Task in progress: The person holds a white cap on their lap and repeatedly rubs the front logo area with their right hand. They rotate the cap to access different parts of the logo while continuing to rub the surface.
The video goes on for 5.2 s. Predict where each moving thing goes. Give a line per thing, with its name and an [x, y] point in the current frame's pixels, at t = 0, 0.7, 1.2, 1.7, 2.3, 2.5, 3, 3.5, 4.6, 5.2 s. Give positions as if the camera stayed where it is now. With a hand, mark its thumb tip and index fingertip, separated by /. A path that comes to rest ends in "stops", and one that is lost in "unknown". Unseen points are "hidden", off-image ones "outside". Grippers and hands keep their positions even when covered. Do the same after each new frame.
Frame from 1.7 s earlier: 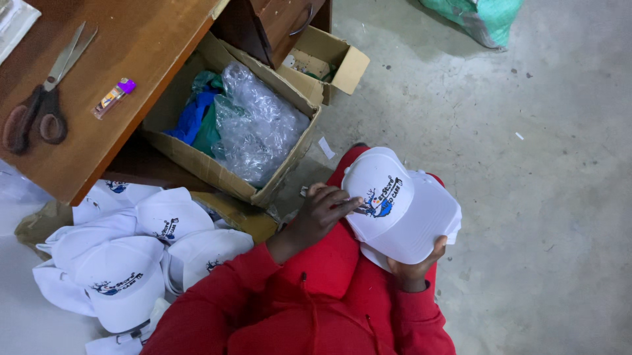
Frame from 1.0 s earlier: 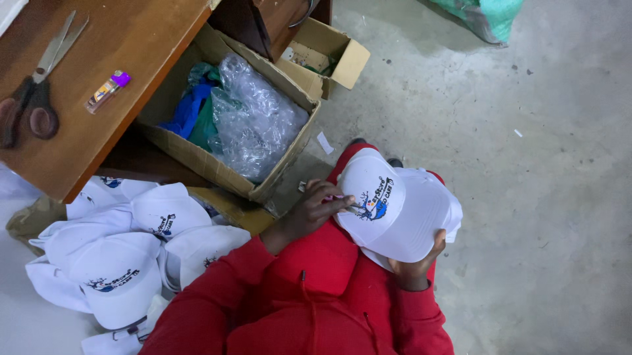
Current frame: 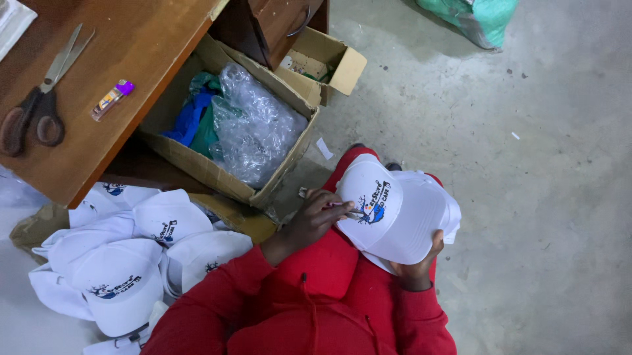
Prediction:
small thread snips: [346, 208] [348, 218] [348, 215] [349, 214] [348, 208] [347, 207] [358, 220] [333, 195] [377, 264] [355, 213]
left hand: [345, 223]/[353, 212] [346, 231]/[350, 220] [343, 230]/[345, 219] [344, 228]/[350, 217] [343, 223]/[348, 209] [343, 222]/[349, 211] [353, 220]/[360, 215] [343, 207]/[341, 188] [363, 265]/[384, 261] [353, 228]/[359, 207]
right hand: [450, 242]/[419, 212] [444, 246]/[425, 212] [449, 250]/[439, 221] [446, 245]/[429, 209] [447, 249]/[429, 213] [445, 251]/[428, 216] [432, 251]/[412, 218] [447, 249]/[426, 215] [446, 245]/[436, 212] [447, 246]/[433, 211]

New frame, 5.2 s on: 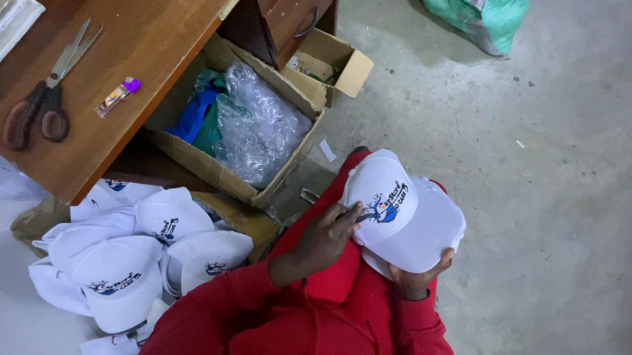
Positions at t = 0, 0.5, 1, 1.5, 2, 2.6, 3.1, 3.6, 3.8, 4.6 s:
small thread snips: [359, 218] [360, 216] [358, 216] [361, 218] [358, 213] [357, 211] [363, 209] [363, 210] [364, 210] [362, 201]
left hand: [357, 233]/[363, 212] [357, 230]/[362, 211] [353, 230]/[360, 210] [358, 232]/[364, 211] [353, 228]/[361, 211] [354, 226]/[360, 209] [361, 225]/[366, 204] [360, 224]/[366, 206] [359, 222]/[367, 207] [360, 214]/[370, 196]
right hand: [451, 255]/[438, 219] [452, 257]/[438, 219] [453, 257]/[438, 217] [451, 257]/[436, 216] [454, 258]/[440, 219] [450, 257]/[437, 226] [450, 268]/[433, 238] [451, 276]/[429, 247] [451, 276]/[427, 247] [447, 278]/[417, 252]

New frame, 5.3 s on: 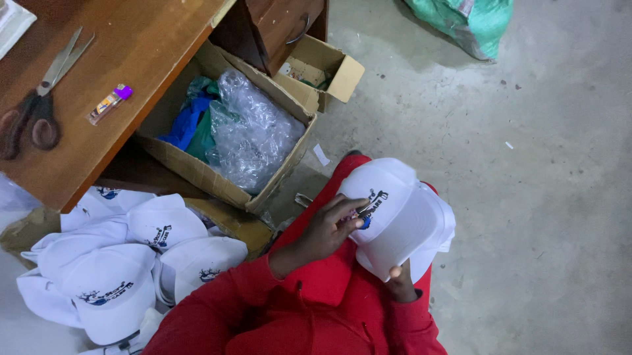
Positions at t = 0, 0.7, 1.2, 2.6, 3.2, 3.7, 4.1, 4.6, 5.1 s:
white cap with embroidered logo: [386, 212] [365, 216] [370, 211] [373, 213] [374, 215] [371, 217] stops
small thread snips: [358, 214] [356, 258] hidden [355, 217] [355, 219] [346, 216] [344, 225] [342, 234] [329, 210]
left hand: [361, 227]/[368, 205] [351, 256]/[366, 245] [339, 180]/[349, 160] [353, 230]/[361, 216] [352, 233]/[361, 217] [348, 221]/[356, 206] [347, 246]/[360, 237] [337, 237]/[351, 228] [335, 236]/[335, 202]
right hand: [412, 251]/[381, 233] [402, 246]/[378, 225] [406, 243]/[390, 223] [402, 249]/[385, 211] [404, 249]/[384, 212] [407, 247]/[380, 216] [407, 241]/[380, 220] [417, 238]/[389, 217] [417, 237]/[381, 219]

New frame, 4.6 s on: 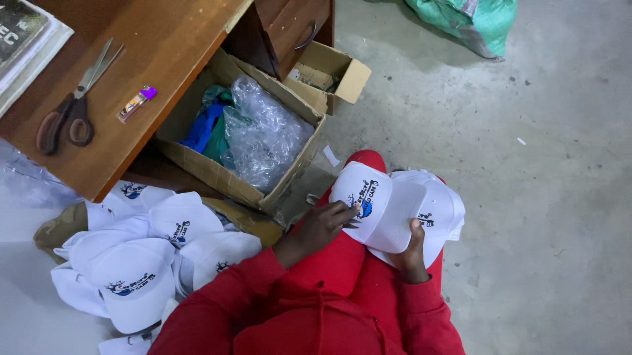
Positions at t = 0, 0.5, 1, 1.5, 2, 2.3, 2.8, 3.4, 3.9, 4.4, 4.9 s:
white cap with embroidered logo: [376, 206] [372, 204] [371, 203] [369, 206] [366, 207] [365, 207] [366, 207] [367, 207] [359, 205] [360, 204] [284, 209]
small thread snips: [350, 224] [336, 199] [343, 212] [335, 207] [335, 208] [335, 207] [332, 207] [334, 208] [318, 197] [328, 172] [355, 171]
left hand: [345, 227]/[359, 217] [343, 224]/[343, 191] [336, 222]/[345, 219] [331, 218]/[346, 216] [333, 223]/[344, 220] [336, 222]/[345, 222] [337, 223]/[345, 221] [339, 222]/[349, 221] [322, 193]/[331, 198] [328, 181]/[323, 157] [277, 181]/[288, 168]
right hand: [422, 223]/[395, 206] [422, 221]/[387, 206] [423, 219]/[391, 204] [426, 216]/[385, 205] [425, 212]/[378, 208] [430, 219]/[379, 227] [426, 211]/[380, 212] [429, 210]/[383, 206] [420, 222]/[376, 239] [393, 244]/[381, 211] [356, 257]/[349, 226]

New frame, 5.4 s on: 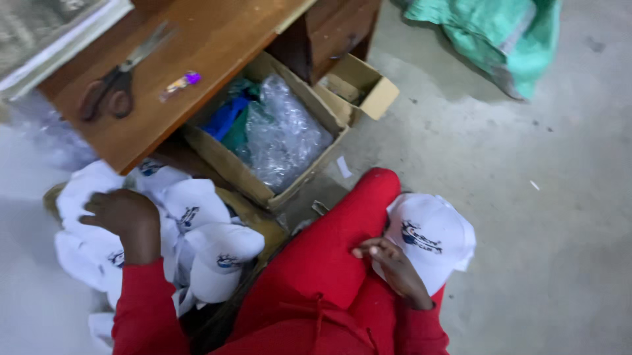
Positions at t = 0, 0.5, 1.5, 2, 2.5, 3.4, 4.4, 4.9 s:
white cap with embroidered logo: [91, 192] [104, 190] stops
white cap with embroidered logo: [429, 237] [434, 241] [418, 203] [429, 222] [443, 225] [432, 227] stops
small thread snips: [400, 191] [422, 194] [353, 174] [379, 189] [386, 222] [382, 226] stops
left hand: [131, 198]/[108, 202] [429, 202]/[434, 192] [363, 176]/[364, 184] [379, 203]/[379, 207] [380, 235]/[393, 218] [378, 236]/[387, 225] [376, 235]/[388, 223] [371, 232]/[385, 226]
right hand: [372, 255]/[364, 251] [437, 252]/[439, 253] [444, 261]/[435, 229] [464, 279]/[445, 240] [485, 266]/[462, 237] [473, 270]/[450, 238] [465, 273]/[450, 239] [469, 275]/[449, 242]

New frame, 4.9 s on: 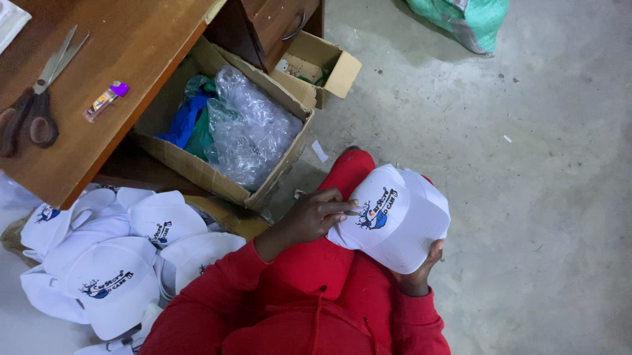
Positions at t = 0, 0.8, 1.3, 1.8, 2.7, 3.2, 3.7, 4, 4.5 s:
left hand: [344, 221]/[357, 212] [347, 222]/[356, 211] [345, 215]/[352, 203] [349, 221]/[357, 211] [345, 220]/[355, 210] [344, 220]/[351, 214] [347, 224]/[355, 212] [352, 234]/[360, 223] [350, 232]/[358, 224]

